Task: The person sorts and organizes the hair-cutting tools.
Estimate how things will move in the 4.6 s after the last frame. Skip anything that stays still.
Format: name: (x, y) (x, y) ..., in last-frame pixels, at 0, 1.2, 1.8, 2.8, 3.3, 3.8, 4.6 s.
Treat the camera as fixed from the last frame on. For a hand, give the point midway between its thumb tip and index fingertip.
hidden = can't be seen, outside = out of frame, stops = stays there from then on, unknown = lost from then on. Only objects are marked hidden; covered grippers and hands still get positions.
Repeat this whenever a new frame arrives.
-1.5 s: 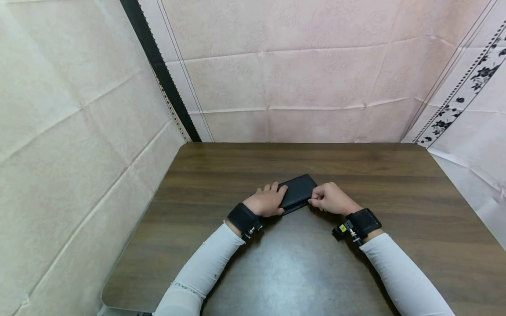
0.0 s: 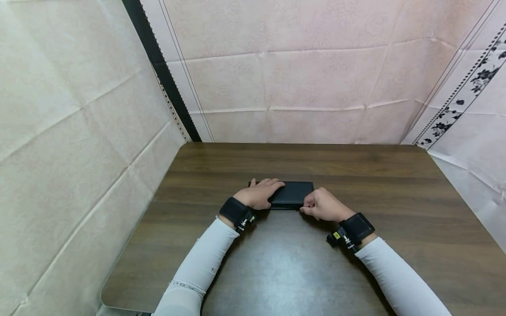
right hand: (303, 213) (309, 213) (312, 211) (314, 209) (316, 207) (317, 207) (318, 203)

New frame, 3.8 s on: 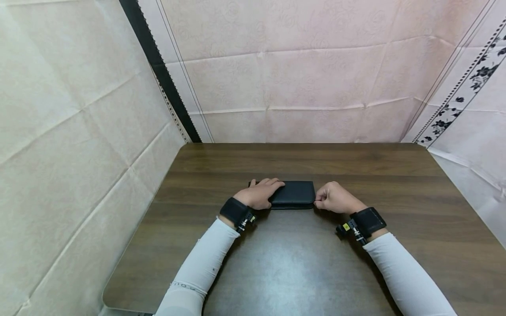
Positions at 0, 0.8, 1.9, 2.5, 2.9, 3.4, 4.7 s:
right hand: (316, 207) (317, 202) (316, 196) (316, 195) stops

